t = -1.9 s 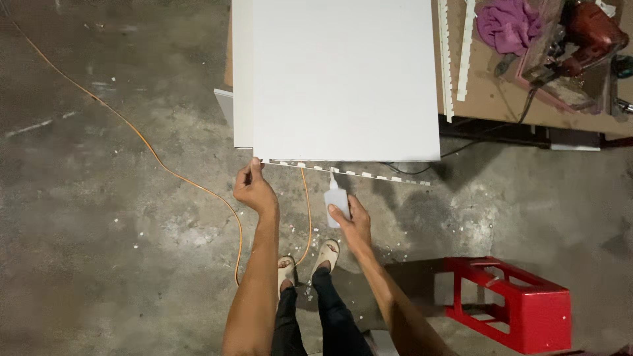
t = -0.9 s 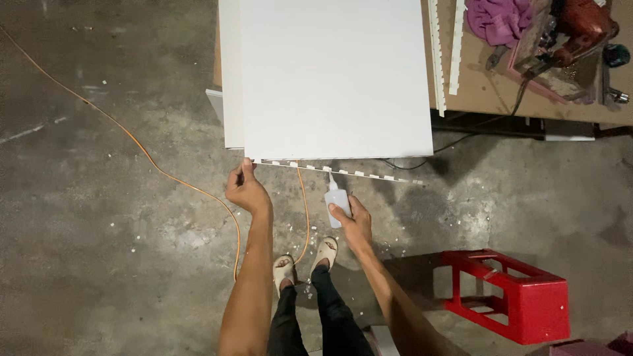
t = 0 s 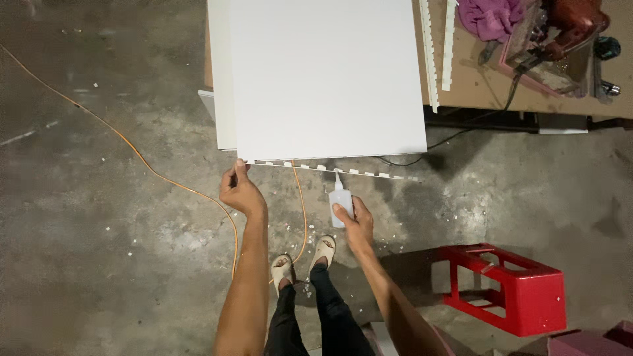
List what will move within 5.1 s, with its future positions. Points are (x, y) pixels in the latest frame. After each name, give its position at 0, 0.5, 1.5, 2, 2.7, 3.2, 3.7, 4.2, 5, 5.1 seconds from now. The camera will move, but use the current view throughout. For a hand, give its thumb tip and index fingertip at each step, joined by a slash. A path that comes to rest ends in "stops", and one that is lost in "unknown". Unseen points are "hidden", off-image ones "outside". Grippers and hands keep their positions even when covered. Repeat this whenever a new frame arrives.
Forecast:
white plastic glue bottle: (341, 206) (344, 206) (352, 206) (355, 207) (358, 207) (368, 209) (367, 209) (370, 210) (381, 209) (381, 210)
right hand: (334, 209)/(341, 206) (339, 210)/(343, 207) (346, 210)/(351, 207) (350, 210)/(356, 209) (351, 210)/(356, 210) (362, 211)/(366, 211) (361, 210)/(366, 210) (362, 211)/(368, 211) (374, 209)/(378, 208) (374, 209)/(378, 209)

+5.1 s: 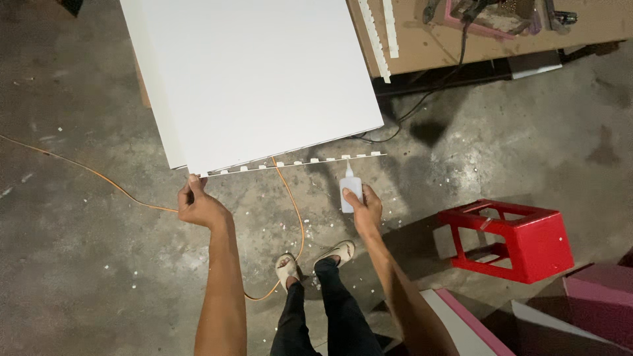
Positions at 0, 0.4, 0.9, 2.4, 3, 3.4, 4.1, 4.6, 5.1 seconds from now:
white plastic glue bottle: (351, 192) (351, 191) (355, 191) (365, 191) (369, 190) (380, 188) stops
right hand: (343, 193)/(349, 192) (342, 194)/(348, 195) (349, 192)/(354, 192) (359, 191)/(364, 191) (364, 190)/(369, 190) (373, 188)/(378, 190) (372, 187)/(377, 188) (371, 188)/(376, 188) (376, 189)/(381, 191)

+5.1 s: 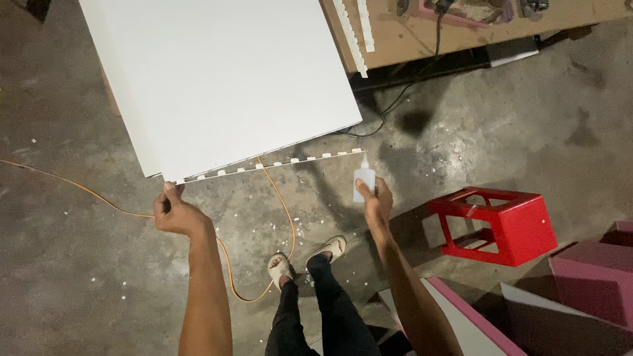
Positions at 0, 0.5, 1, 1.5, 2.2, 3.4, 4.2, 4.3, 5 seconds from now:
white plastic glue bottle: (364, 183) (416, 134) (414, 53) (406, 47) (404, 36) stops
left hand: (167, 188)/(170, 190) (168, 187)/(171, 192) (167, 197)/(171, 201) (164, 196)/(173, 207) (160, 195)/(165, 201) (178, 206)/(181, 204) (174, 195)/(174, 196) (173, 195)/(172, 196) (172, 191)/(169, 193)
right hand: (358, 186)/(363, 188) (400, 130)/(429, 133) (399, 51)/(428, 35) (389, 47)/(418, 32) (379, 151)/(374, 150) (357, 141)/(368, 132) (358, 131)/(367, 123) (357, 130)/(367, 121) (356, 125)/(367, 120)

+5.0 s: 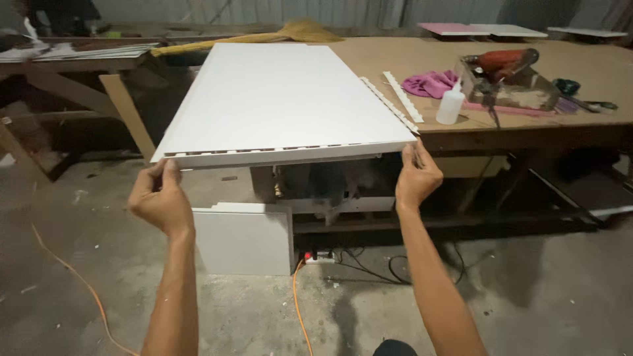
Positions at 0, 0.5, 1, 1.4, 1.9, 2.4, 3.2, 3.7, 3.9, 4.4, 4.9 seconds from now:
white notched edge strip: (291, 155) (296, 154) (297, 153) (297, 154) (298, 155) (286, 156) (291, 155) (290, 155) (292, 155) (278, 156) (275, 157)
left hand: (170, 168)/(164, 165) (176, 168)/(166, 165) (184, 166)/(168, 169) (189, 164)/(171, 168) (195, 163)/(172, 168) (203, 164)/(168, 166) (203, 159)/(170, 165) (202, 160)/(168, 164) (205, 160)/(161, 150) (348, 158)/(325, 135) (342, 159)/(325, 137)
right hand: (407, 153)/(419, 144) (408, 151)/(420, 143) (408, 152)/(419, 144) (408, 151)/(418, 144) (403, 148)/(416, 146) (402, 150)/(417, 148) (399, 149)/(416, 146) (396, 147)/(417, 145) (397, 146)/(417, 128) (393, 145)/(400, 137) (391, 148)/(400, 138)

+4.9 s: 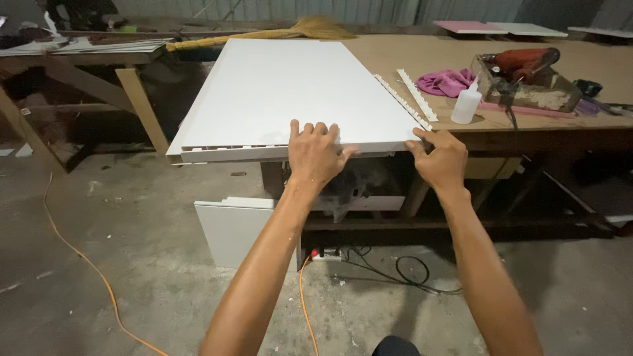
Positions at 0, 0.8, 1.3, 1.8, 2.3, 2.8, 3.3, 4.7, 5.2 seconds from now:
white notched edge strip: (287, 152) (309, 149) (304, 149) (309, 147) (309, 147) (307, 143) (305, 146) (297, 147) (304, 151)
left hand: (354, 155)/(337, 133) (301, 156)/(268, 134) (277, 153)/(243, 141) (243, 152)/(201, 153) (224, 149)/(206, 132) (208, 144)/(201, 133) (208, 145)/(201, 135) (273, 153)/(282, 135) (266, 159)/(278, 142)
right hand: (404, 145)/(414, 135) (408, 144)/(414, 134) (413, 144)/(416, 134) (409, 141)/(413, 132) (411, 140)/(415, 130) (398, 145)/(414, 128) (384, 151)/(407, 141) (295, 152)/(319, 137) (341, 156)/(370, 136)

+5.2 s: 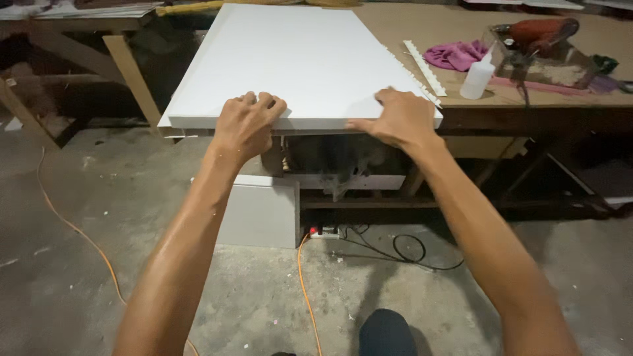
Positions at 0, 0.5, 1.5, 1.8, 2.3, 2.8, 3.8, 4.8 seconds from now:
white notched edge strip: (304, 124) (303, 123) (305, 126) (317, 126) (315, 127) (316, 123) (318, 123) (309, 127)
left hand: (264, 132)/(276, 113) (266, 132)/(276, 114) (203, 130)/(182, 107) (199, 126)/(192, 110) (185, 130)/(192, 118) (184, 135)/(191, 125) (201, 132)/(194, 127) (191, 118)/(192, 116)
right hand: (344, 130)/(375, 109) (407, 129)/(421, 106) (425, 127)/(421, 116) (433, 123)/(428, 116) (442, 116)/(436, 108) (448, 103)/(438, 98) (447, 107)/(437, 102) (443, 114)/(431, 111)

